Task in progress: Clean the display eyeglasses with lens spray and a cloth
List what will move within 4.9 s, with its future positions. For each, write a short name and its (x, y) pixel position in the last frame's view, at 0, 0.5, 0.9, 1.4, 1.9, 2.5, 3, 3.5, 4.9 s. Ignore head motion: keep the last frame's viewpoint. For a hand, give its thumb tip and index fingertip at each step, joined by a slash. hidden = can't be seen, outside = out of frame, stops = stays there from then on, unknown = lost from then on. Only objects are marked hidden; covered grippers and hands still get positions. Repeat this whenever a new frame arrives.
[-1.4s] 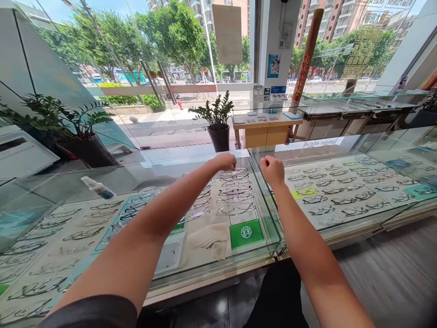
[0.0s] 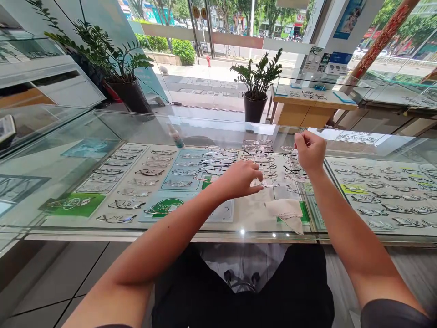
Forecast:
thin metal-framed eyeglasses: (268, 185) (261, 165) (256, 152) (261, 154) (258, 146) (265, 145) (267, 146) (234, 132) (308, 69)
left hand: (263, 187)/(260, 184) (261, 163)/(254, 168) (258, 152)/(253, 157) (263, 157)/(259, 161) (255, 151)/(250, 156) (259, 155)/(253, 159) (259, 154)/(253, 158) (239, 134)/(234, 139) unknown
right hand: (298, 135)/(296, 147) (291, 142)/(293, 156) (259, 163)/(258, 166) (261, 161)/(261, 164) (280, 148)/(277, 150) (279, 150)/(282, 145) (276, 152)/(280, 140) (274, 149)/(273, 146) (300, 82)/(295, 87)

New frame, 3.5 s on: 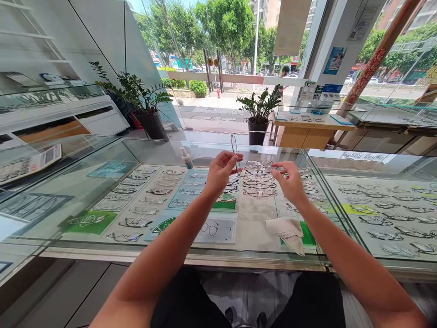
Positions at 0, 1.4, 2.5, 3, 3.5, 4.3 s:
thin metal-framed eyeglasses: (236, 155) (292, 108) (289, 110) (287, 111) (292, 136) (278, 154)
right hand: (272, 169)/(272, 166) (286, 117)/(284, 120) (283, 116)/(281, 120) (282, 117)/(281, 120) (290, 140)/(287, 140) (281, 151)/(276, 153)

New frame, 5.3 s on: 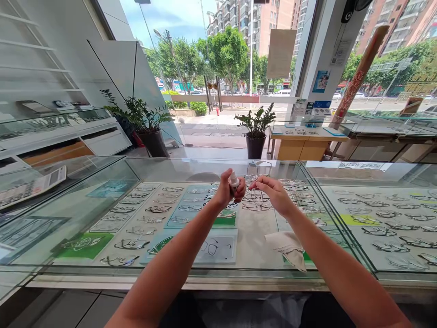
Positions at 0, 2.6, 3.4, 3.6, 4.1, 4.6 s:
thin metal-framed eyeglasses: (258, 173) (272, 173) (281, 166) stops
small lens spray bottle: (235, 185) hidden (185, 174) stops
beige cleaning cloth: (287, 247) (287, 247) (292, 246) (292, 246) (295, 249) (296, 250)
left hand: (233, 167)/(236, 190) (186, 163)/(161, 165) (272, 240)/(281, 240) (279, 247)/(282, 239) (285, 250)/(282, 241) (285, 246)/(283, 244)
right hand: (255, 181)/(252, 189) (273, 167)/(270, 172) (281, 162)/(277, 167) stops

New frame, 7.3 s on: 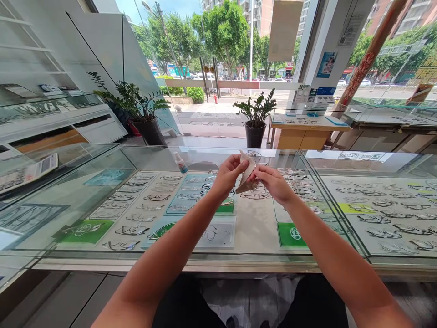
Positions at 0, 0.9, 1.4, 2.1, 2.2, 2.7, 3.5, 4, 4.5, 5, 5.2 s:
left hand: (249, 161)/(245, 162) (254, 166)/(252, 163) (254, 167)/(253, 166) (251, 162)/(249, 170) (249, 160)/(249, 171) (253, 169)/(254, 165) (254, 166)/(249, 167) (246, 159)/(249, 168) (251, 163)/(249, 170) (254, 167)/(251, 167) (247, 160)/(244, 173)
right hand: (254, 171)/(251, 181) (254, 172)/(253, 180) (254, 172)/(253, 179) (249, 176)/(250, 183) (250, 176)/(250, 183) (257, 170)/(256, 179) (251, 173)/(250, 181) (251, 172)/(250, 182) (247, 175)/(247, 185) (250, 172)/(249, 183) (245, 178)/(244, 188)

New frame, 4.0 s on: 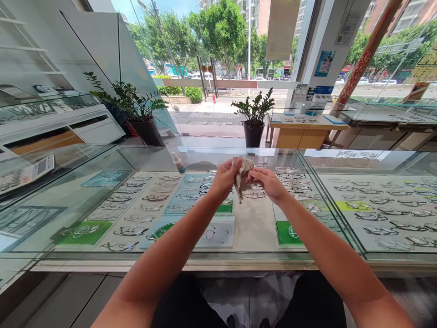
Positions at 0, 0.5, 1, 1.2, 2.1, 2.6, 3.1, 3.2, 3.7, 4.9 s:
thin metal-framed eyeglasses: (249, 167) (249, 167) (249, 167) (249, 169) (253, 159) (260, 154) stops
beige cleaning cloth: (242, 176) (239, 175) (240, 175) (240, 177) (246, 170) (254, 180) (252, 185) (253, 184) (252, 185) (249, 181)
left hand: (244, 159)/(247, 168) (249, 162)/(247, 170) (251, 167)/(249, 166) (245, 159)/(242, 173) (239, 156)/(246, 161) (252, 167)/(256, 177) (257, 168)/(262, 175) (256, 168)/(260, 176) (261, 179)/(261, 167) (252, 166)/(256, 169)
right hand: (249, 172)/(248, 181) (245, 175)/(245, 185) (248, 172)/(247, 182) (243, 177)/(242, 187) (257, 165)/(253, 174) (265, 158)/(260, 164) (261, 160)/(256, 167) (261, 160)/(256, 167) (261, 160)/(258, 167) (257, 163)/(250, 166)

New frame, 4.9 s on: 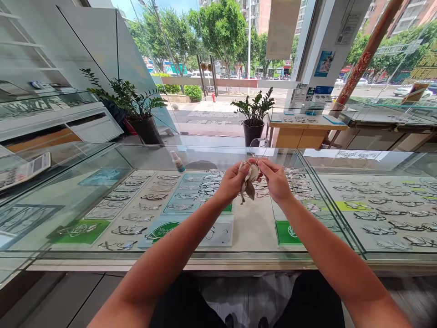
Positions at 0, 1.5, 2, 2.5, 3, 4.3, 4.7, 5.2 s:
thin metal-framed eyeglasses: (257, 155) (257, 156) (257, 155) (261, 158) (262, 155) (252, 94) (258, 90) (262, 101)
beige cleaning cloth: (249, 180) (249, 181) (246, 181) (198, 155) (177, 178) (167, 186) stops
left hand: (252, 165)/(256, 168) (253, 164)/(258, 167) (249, 159)/(252, 170) (196, 148)/(195, 159) (191, 157)/(186, 161) (244, 97)/(216, 71) (249, 102)/(222, 82) (255, 113)/(233, 92)
right hand: (257, 162)/(250, 165) (259, 161)/(258, 163) (256, 162)/(256, 163) (268, 157)/(267, 159) (268, 158)/(266, 160) (266, 114)/(288, 80) (267, 111)/(288, 77) (275, 117)/(292, 93)

